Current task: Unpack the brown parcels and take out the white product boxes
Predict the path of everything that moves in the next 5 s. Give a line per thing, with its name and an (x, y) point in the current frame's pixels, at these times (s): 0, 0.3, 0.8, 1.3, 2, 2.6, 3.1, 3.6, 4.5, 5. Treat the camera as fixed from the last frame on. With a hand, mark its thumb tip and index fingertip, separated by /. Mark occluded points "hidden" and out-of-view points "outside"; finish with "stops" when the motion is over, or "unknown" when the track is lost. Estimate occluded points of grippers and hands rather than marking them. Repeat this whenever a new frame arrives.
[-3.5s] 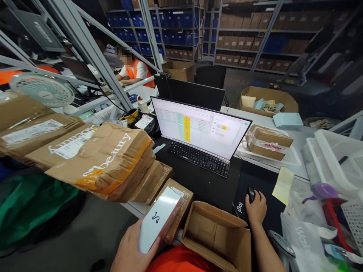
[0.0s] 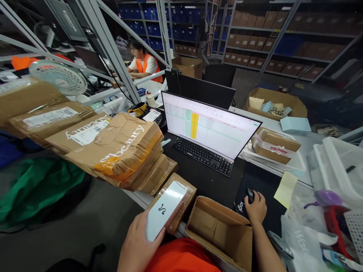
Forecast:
white product box: (167, 210) (167, 209) (167, 210) (171, 197) (172, 204) (204, 215) (261, 198) (233, 225) (194, 217) (177, 241)
left hand: (160, 224)/(152, 210) (160, 225)/(152, 209) (159, 225)/(152, 208) (155, 223)/(149, 205) (141, 228)/(146, 235) (174, 225)/(178, 234) (186, 213)/(185, 192) (205, 215)/(206, 193) (175, 208)/(174, 190) unknown
right hand: (249, 196)/(253, 191) (247, 197)/(253, 191) (247, 197)/(253, 191) (247, 197)/(254, 191) (247, 197)/(254, 192) (255, 204)/(232, 180) (285, 225)/(290, 200) unknown

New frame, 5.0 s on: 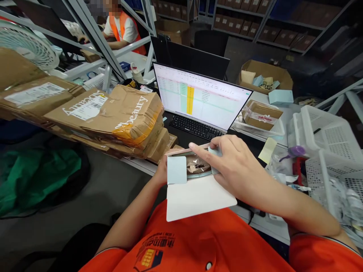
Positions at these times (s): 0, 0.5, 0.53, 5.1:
right hand: (216, 162)/(193, 147) (209, 163)/(201, 159) (210, 161)/(204, 159) unknown

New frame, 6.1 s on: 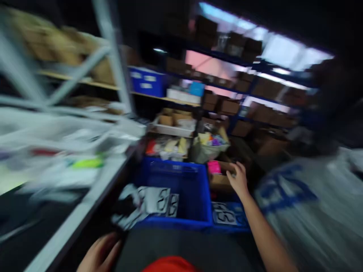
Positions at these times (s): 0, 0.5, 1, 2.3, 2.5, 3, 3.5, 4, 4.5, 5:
grey barcode scanner: hidden (46, 206) (46, 206) (35, 208) outside outside outside (22, 211) stops
right hand: (227, 171)/(229, 165) outside outside (28, 217)/(37, 213) outside outside unknown

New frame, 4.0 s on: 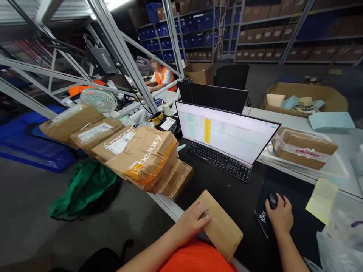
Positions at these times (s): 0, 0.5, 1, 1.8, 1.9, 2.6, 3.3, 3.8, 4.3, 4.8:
small taped brown parcel: (219, 224) (220, 225) (218, 225) (216, 221) (217, 222) (211, 218) (219, 220) (211, 217) (221, 216) (220, 213)
black utility knife: (261, 224) (261, 224) (261, 224) (263, 223) (265, 222) (206, 209) (273, 261) (247, 238) hidden hidden
left hand: (204, 222)/(212, 215) (206, 230)/(212, 215) (204, 223)/(211, 218) (205, 226)/(209, 220) (206, 227)/(208, 220) (205, 228)/(205, 223) (206, 225)/(207, 225) (206, 227)/(206, 224) (206, 231)/(205, 226) (213, 221)/(220, 218)
right hand: (268, 200)/(277, 194) (269, 205)/(274, 198) (269, 205)/(273, 198) (267, 237)/(266, 230) (264, 229)/(262, 224) (215, 219)/(210, 206) (273, 268)/(269, 257) (212, 217)/(219, 201) (225, 199)/(223, 200) (227, 195)/(228, 198)

